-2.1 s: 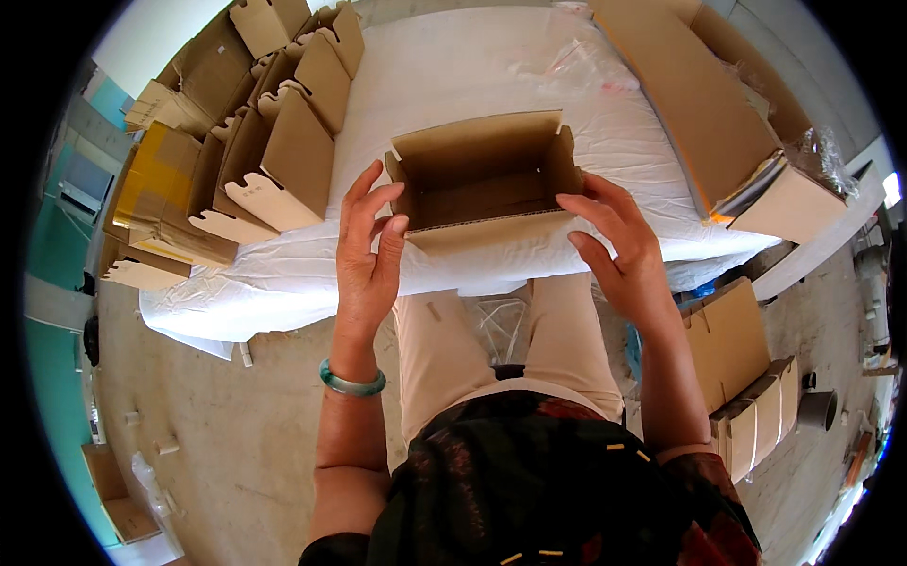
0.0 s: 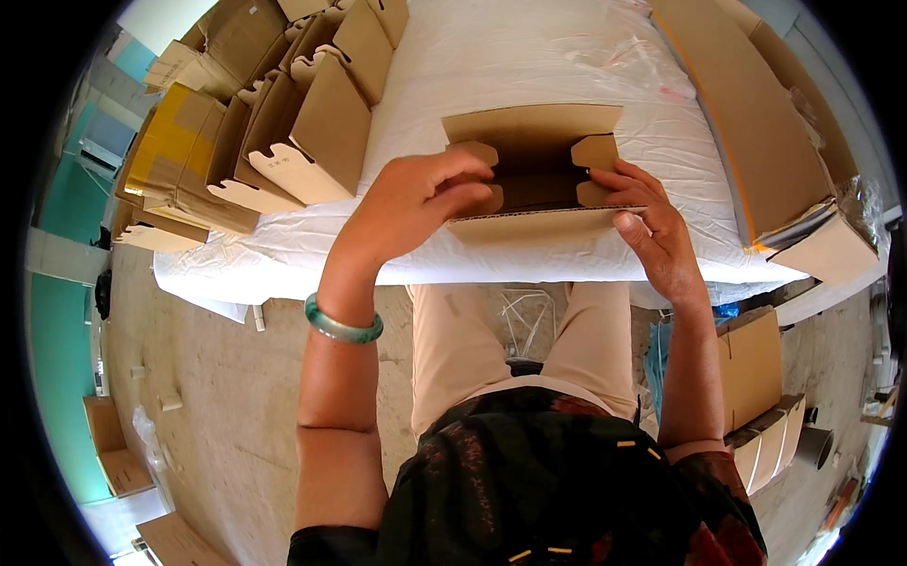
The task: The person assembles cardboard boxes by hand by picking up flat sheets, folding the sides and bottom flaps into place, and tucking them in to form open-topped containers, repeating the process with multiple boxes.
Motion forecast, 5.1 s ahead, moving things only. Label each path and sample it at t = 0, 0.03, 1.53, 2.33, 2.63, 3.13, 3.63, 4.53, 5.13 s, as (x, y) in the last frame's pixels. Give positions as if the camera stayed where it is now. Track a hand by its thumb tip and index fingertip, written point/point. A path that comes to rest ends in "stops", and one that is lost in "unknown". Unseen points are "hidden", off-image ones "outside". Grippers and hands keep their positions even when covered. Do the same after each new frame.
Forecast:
open brown cardboard box: (533, 175) (533, 175) (558, 183) (532, 182) (535, 180) (548, 176) (552, 169) (548, 169) (544, 167)
left hand: (482, 193)/(484, 178) (480, 192)/(481, 179) (509, 247)/(533, 183) (448, 211)/(451, 191) (462, 206)/(457, 185) (528, 257)/(535, 237) (501, 225)/(512, 218) (534, 233)/(548, 209) (505, 229)/(511, 214)
right hand: (607, 222)/(605, 208) (606, 223)/(604, 206) (616, 215)/(618, 185) (589, 183)/(628, 187) (583, 163)/(606, 167) (597, 177)/(601, 168) (561, 249)/(549, 217) (571, 228)/(571, 208) (583, 224)/(579, 210)

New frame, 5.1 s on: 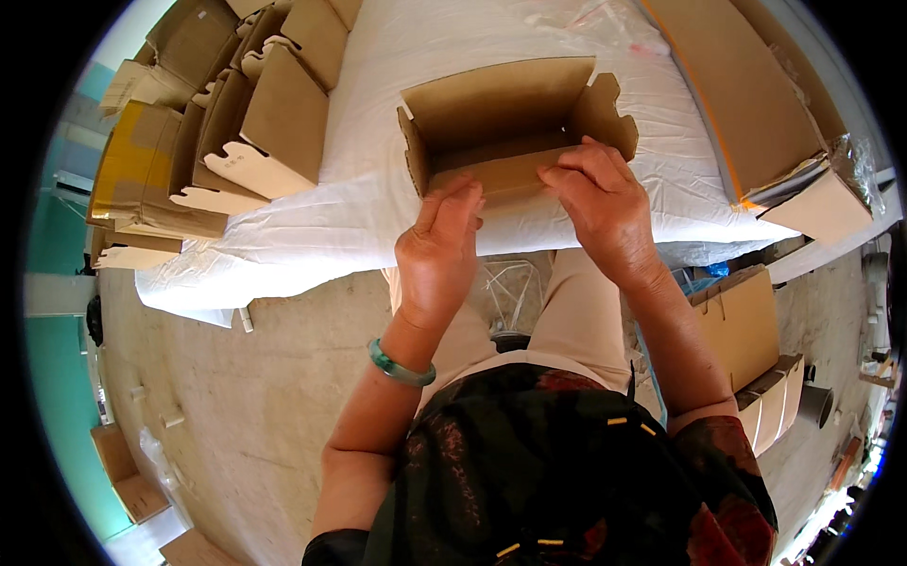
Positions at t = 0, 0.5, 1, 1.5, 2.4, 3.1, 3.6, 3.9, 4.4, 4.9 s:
open brown cardboard box: (510, 133) (507, 135) (509, 138) (504, 135) (508, 130) (505, 154) (510, 154) (517, 154) stops
left hand: (472, 202)/(477, 186) (451, 208)/(462, 190) (495, 205)/(512, 183) (460, 207)/(469, 189) (367, 135)/(346, 103) (406, 101)/(406, 86) (447, 84)/(439, 77) (463, 117)/(453, 102) (460, 115)/(455, 108) (470, 106)/(463, 101)
right hand: (557, 190)/(551, 175) (596, 181)/(592, 177) (562, 192)/(556, 187) (575, 188)/(577, 188) (644, 98)/(641, 72) (547, 117)/(550, 116) (540, 128)/(541, 122) (548, 115)/(539, 100) (532, 105)/(539, 101) (511, 107)/(512, 100)

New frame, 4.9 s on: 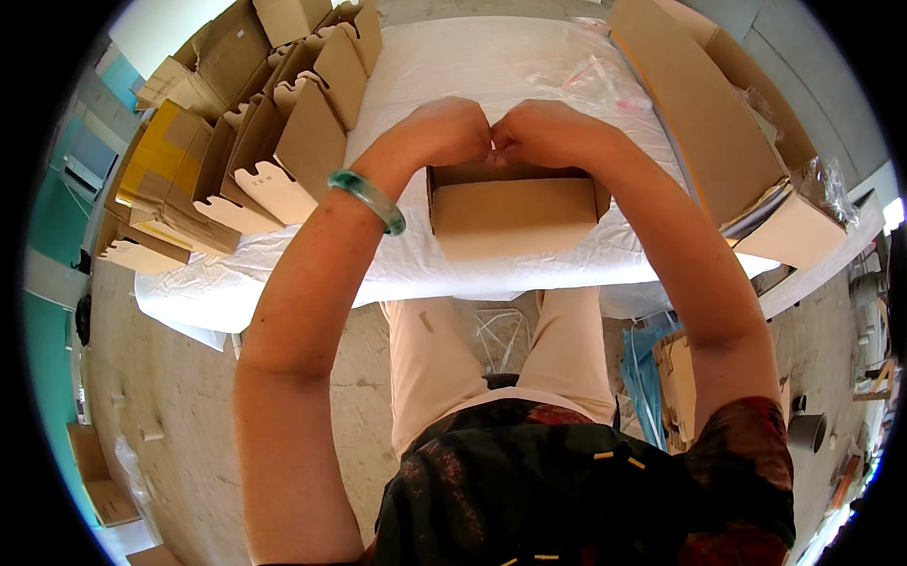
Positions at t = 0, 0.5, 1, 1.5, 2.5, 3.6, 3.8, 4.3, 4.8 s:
open brown cardboard box: (514, 201) (513, 203) (512, 202) (518, 199) (516, 224) (512, 213) (517, 207) (535, 206) (540, 197)
left hand: (474, 156)/(467, 152) (451, 155)/(441, 153) (439, 162)/(429, 153) (458, 129)/(445, 105) (451, 215)/(412, 163) (504, 280)/(531, 231) (511, 271)/(536, 227) (513, 264)/(533, 233) (566, 263)/(564, 222)
right hand: (508, 159)/(509, 152) (516, 159)/(529, 149) (577, 147)/(581, 146) (572, 160)/(557, 131) (543, 220)/(506, 157) (529, 217)/(503, 147) (535, 213)/(508, 139) (566, 188)/(533, 130) (588, 161)/(536, 107)

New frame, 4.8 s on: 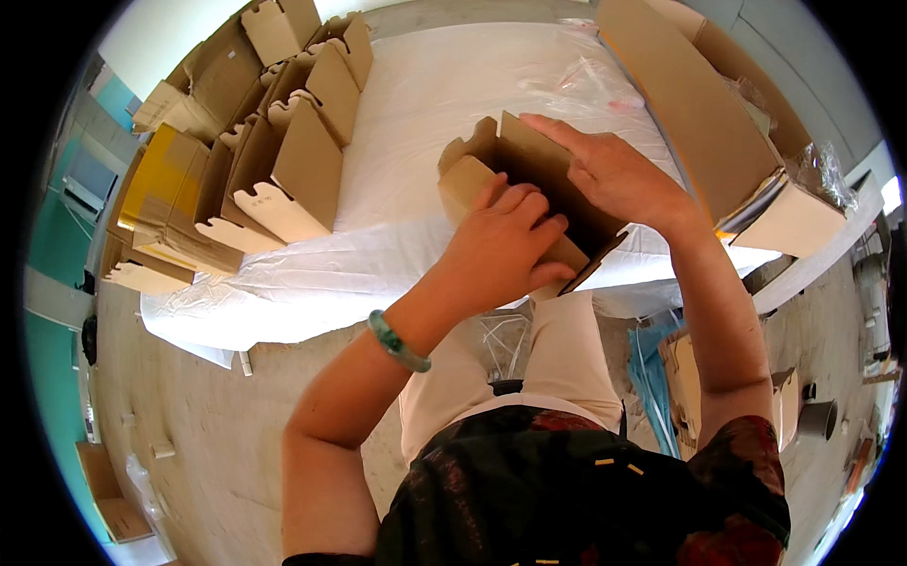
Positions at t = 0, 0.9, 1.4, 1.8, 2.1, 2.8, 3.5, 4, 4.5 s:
open brown cardboard box: (536, 202) (529, 228) (531, 228) (530, 230) (528, 231) (528, 234) (552, 233) (541, 243) (533, 183)
left hand: (564, 267)/(560, 226) (493, 219)/(490, 201) (432, 135)/(430, 112) (440, 149)/(461, 157) (439, 154)/(459, 159) (462, 210)/(464, 186) (476, 218)/(473, 194) (475, 228)/(473, 203) (426, 170)/(420, 154)
right hand: (581, 164)/(527, 112) (518, 154)/(502, 145) (493, 154)/(493, 151) (497, 155)/(497, 157) (496, 151)/(496, 156) (498, 165)/(496, 167) (587, 178)/(591, 111) (568, 332)/(573, 279) (580, 271)/(592, 230)

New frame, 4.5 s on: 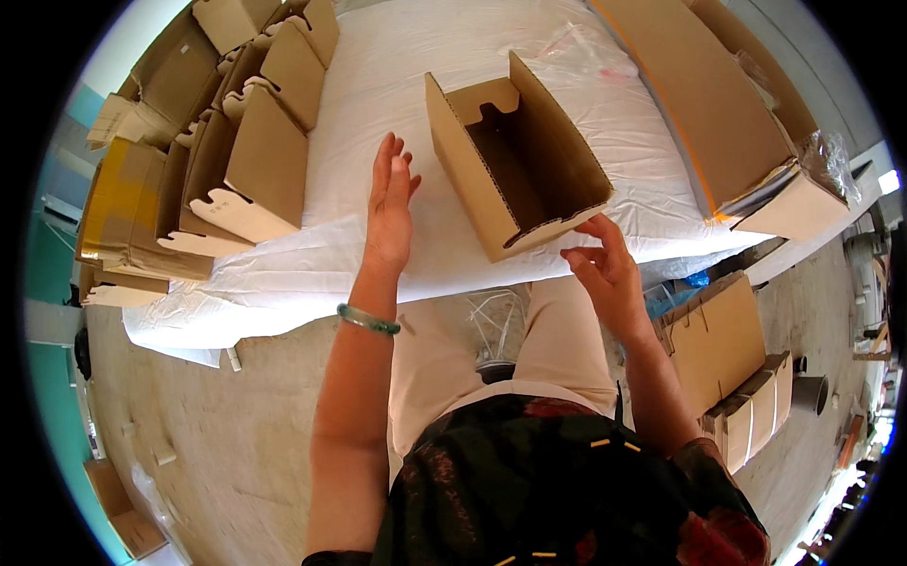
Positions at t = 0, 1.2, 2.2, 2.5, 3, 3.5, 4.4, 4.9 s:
open brown cardboard box: (516, 161) (508, 159) (507, 169) (508, 168) (486, 168) (512, 166) stops
left hand: (394, 155)/(388, 135) (400, 188)/(404, 154) (424, 213)/(412, 171) (409, 210)/(400, 172) (455, 171)/(465, 160) (476, 168)/(442, 187) (444, 226)/(384, 137) (462, 255)/(411, 155)
right hand: (571, 258)/(583, 212) (605, 109)/(580, 103) (558, 123)/(549, 130) (599, 118)/(577, 115) (545, 141)/(524, 136) (571, 150)/(574, 155) (607, 187)/(621, 134) (631, 173)/(582, 144)

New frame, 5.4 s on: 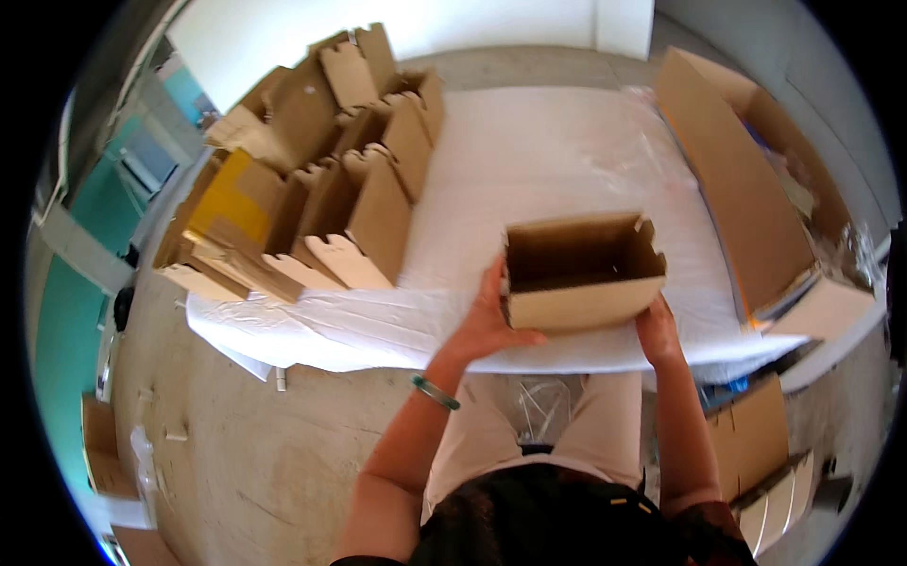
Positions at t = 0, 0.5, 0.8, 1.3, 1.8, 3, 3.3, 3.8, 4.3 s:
open brown cardboard box: (581, 272) (419, 130) (298, 109) (317, 110) (317, 106) (347, 113) stops
left hand: (542, 342)/(501, 253) (436, 231)/(361, 181) (320, 145)/(248, 149) (331, 130)/(260, 142) (326, 139)/(260, 151) (469, 379)/(459, 343) (497, 376)/(494, 341) (555, 413)/(566, 386) (553, 413)/(565, 390)
right hand: (643, 287)/(631, 271) (596, 255)/(598, 235) (590, 265)/(588, 252) (595, 267)/(592, 257) (596, 267)/(592, 256) (608, 331)/(605, 322) (665, 388)/(666, 378) (688, 455)/(720, 425) (692, 457)/(721, 425)

